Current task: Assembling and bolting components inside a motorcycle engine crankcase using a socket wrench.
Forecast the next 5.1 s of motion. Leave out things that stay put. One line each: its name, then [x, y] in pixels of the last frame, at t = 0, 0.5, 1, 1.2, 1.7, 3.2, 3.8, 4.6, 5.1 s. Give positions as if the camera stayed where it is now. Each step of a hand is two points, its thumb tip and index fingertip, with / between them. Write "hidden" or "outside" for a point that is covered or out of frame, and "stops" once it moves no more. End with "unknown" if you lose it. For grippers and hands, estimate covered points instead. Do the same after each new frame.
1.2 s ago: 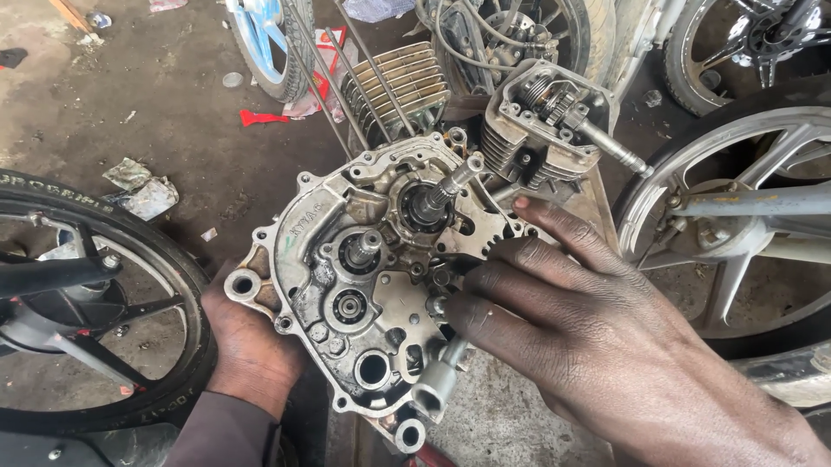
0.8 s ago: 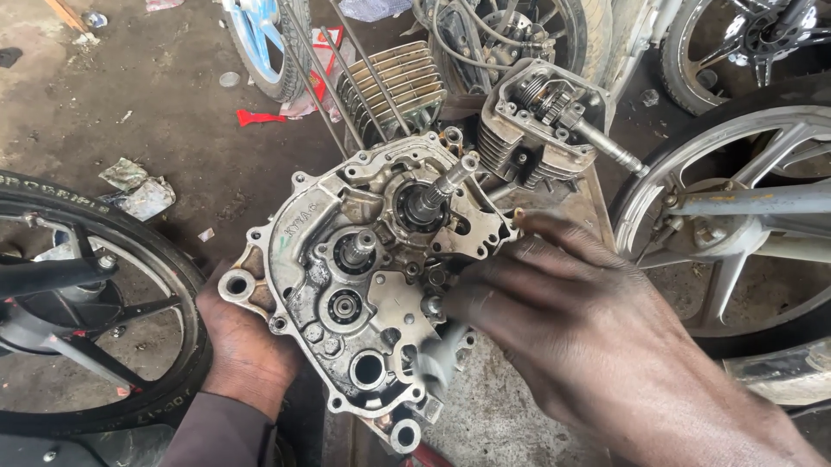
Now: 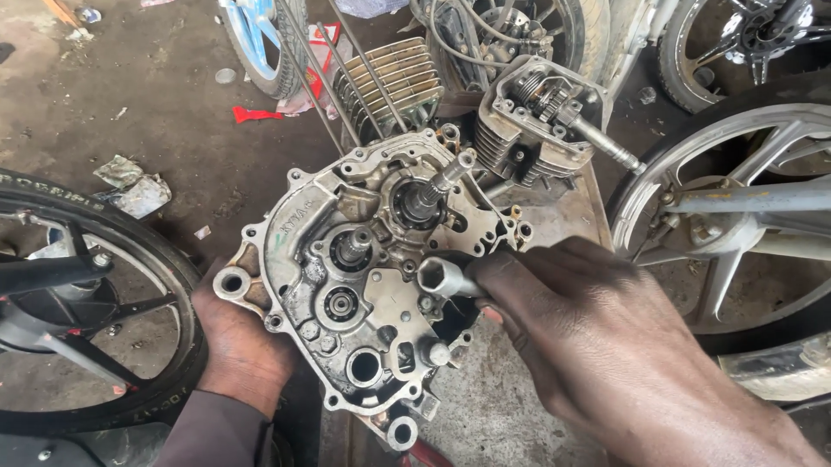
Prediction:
three-way metal socket wrench: [467, 285] [458, 342] [459, 280] [468, 274] [469, 290] [496, 265] [461, 322] [460, 291] [480, 287]
left hand: [240, 246]/[276, 213] [247, 246]/[292, 211] [246, 245]/[286, 214] [245, 245]/[273, 217] [249, 243]/[294, 209] [239, 245]/[277, 214] [242, 247]/[271, 221] [242, 243]/[280, 211] [238, 242]/[269, 214]
right hand: [501, 309]/[481, 295] [496, 311]/[447, 309] [466, 315]/[470, 310] [467, 312]/[489, 329] [491, 310]/[494, 299] [488, 296]/[493, 304] [515, 294]/[458, 290] [466, 319]/[458, 298] [472, 318]/[505, 326]

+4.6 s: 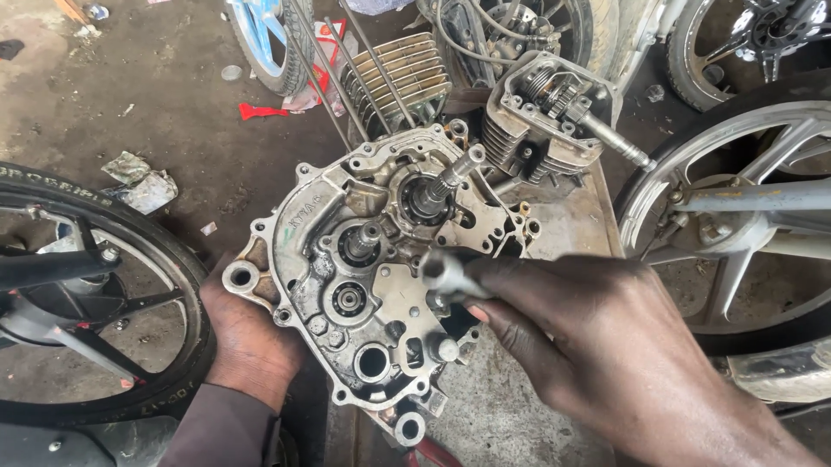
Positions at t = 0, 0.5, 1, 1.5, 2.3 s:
three-way metal socket wrench: [467, 285] [488, 281] [466, 332] [498, 364] [480, 348]
right hand: [474, 313]/[466, 292] [480, 313]/[513, 320] [508, 302]/[457, 299] [492, 353]/[458, 333] [511, 297]/[460, 298]

